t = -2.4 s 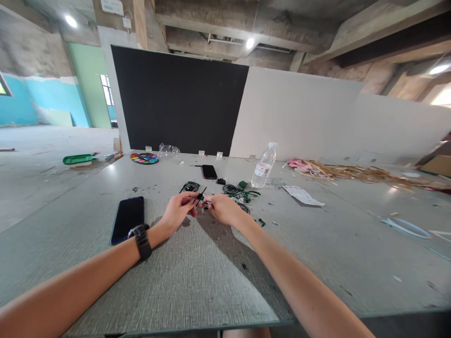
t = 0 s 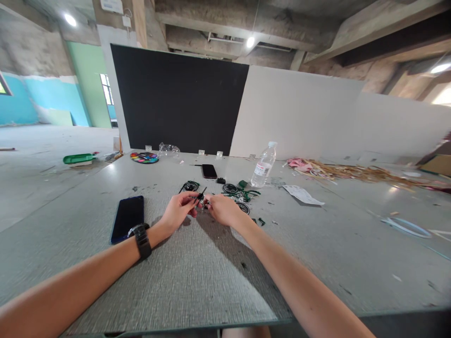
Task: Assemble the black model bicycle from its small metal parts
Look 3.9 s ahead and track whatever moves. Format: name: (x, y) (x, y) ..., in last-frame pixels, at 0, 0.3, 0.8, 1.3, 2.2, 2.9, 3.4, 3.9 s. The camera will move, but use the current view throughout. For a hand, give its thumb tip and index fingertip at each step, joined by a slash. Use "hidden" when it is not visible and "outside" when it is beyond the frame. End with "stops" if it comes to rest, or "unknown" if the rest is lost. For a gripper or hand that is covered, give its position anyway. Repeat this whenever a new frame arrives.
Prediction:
small black bicycle fork piece: (201, 196) (202, 197) (205, 202) stops
left hand: (201, 200)/(201, 197) (201, 201)/(202, 198) (203, 207)/(209, 204) stops

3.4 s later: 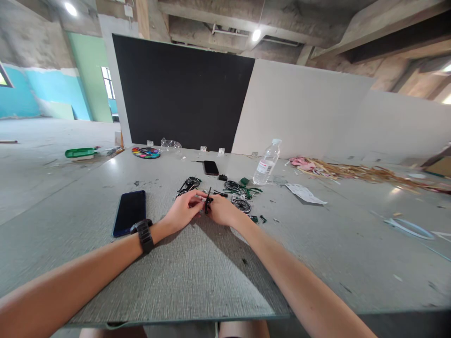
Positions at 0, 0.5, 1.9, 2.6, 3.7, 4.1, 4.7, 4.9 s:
small black bicycle fork piece: (208, 200) (208, 200) (208, 202) (207, 200) (197, 188) stops
left hand: (206, 203)/(209, 199) (206, 204)/(209, 200) (205, 207)/(208, 200) (205, 204)/(206, 199) (198, 192)/(197, 188) (195, 191)/(195, 188) (195, 194)/(197, 198) (193, 191)/(198, 191)

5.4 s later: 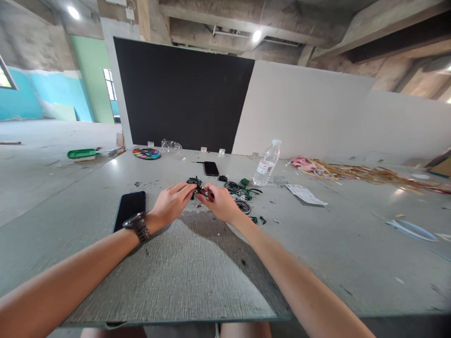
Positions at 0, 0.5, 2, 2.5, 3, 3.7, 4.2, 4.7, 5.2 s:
small black bicycle fork piece: (199, 190) (199, 192) (199, 193) (199, 195) (199, 195) (199, 194) (200, 195) (201, 195) (203, 198)
left hand: (192, 193)/(198, 189) (189, 199)/(195, 195) (198, 197)/(197, 191) (198, 197)/(197, 191) (193, 194)/(198, 193) (194, 195)/(199, 194) (195, 195)/(199, 195) (196, 197)/(201, 197) (198, 200)/(203, 200)
right hand: (197, 195)/(205, 198) (194, 197)/(201, 202) (211, 197)/(207, 196) (211, 199)/(205, 199) (209, 200)/(203, 200) (210, 202)/(204, 203) (208, 202)/(203, 203) (207, 202)/(203, 201) (204, 205)/(206, 202)

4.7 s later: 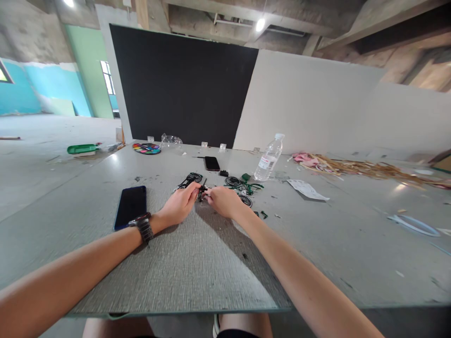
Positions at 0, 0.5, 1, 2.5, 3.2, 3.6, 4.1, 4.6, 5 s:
small black bicycle fork piece: (202, 190) (205, 193) (205, 195) (210, 200) stops
left hand: (197, 191)/(202, 191) (199, 195)/(204, 194) (200, 197)/(207, 195) (203, 202)/(210, 199) (203, 202)/(210, 199) (203, 202)/(211, 198) (203, 202)/(208, 200) stops
right hand: (208, 197)/(205, 196) (205, 200)/(207, 197) (204, 204)/(207, 199) (208, 204)/(201, 202) stops

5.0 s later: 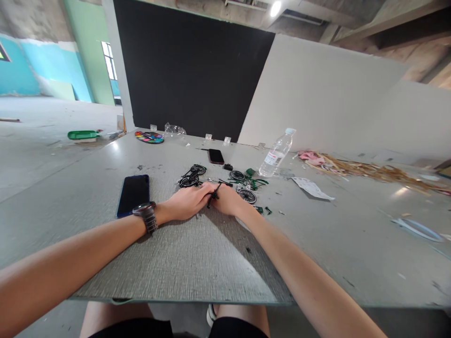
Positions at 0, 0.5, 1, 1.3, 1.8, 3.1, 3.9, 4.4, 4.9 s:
small black bicycle fork piece: (214, 194) (214, 195) (215, 197) (215, 197) (214, 197) (213, 197) (203, 215) (202, 206) (219, 180)
left hand: (209, 196)/(213, 194) (209, 197)/(214, 194) (207, 201)/(214, 195) (206, 201)/(215, 193) (206, 200)/(214, 195) (209, 192)/(211, 191) (204, 181)/(206, 183) (204, 180)/(206, 180) (200, 177)/(203, 178)
right hand: (212, 200)/(204, 194) (212, 200)/(201, 193) (214, 201)/(199, 192) (214, 200)/(197, 190) (214, 200)/(198, 190) (212, 178)/(211, 183) (211, 223)/(214, 213) (208, 211)/(209, 209) (217, 178)/(217, 185)

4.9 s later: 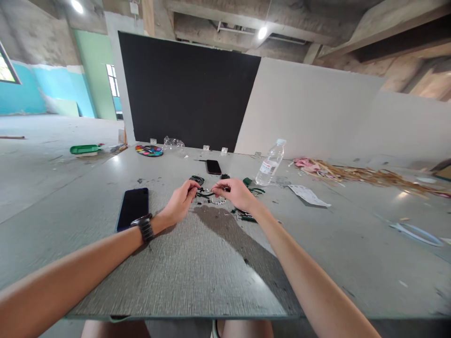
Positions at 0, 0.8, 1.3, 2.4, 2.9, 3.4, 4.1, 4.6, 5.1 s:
small black bicycle fork piece: (214, 191) (207, 194) (204, 192) (207, 193) (209, 187) (205, 192) (205, 193) (206, 194) (201, 190)
right hand: (212, 189)/(213, 196) (210, 187)/(209, 191) (207, 190)/(205, 193) (213, 186)/(212, 189) (218, 177)/(218, 182) (209, 185)/(211, 190) (210, 185)/(212, 191) (210, 187)/(212, 194) (218, 188)/(217, 192)

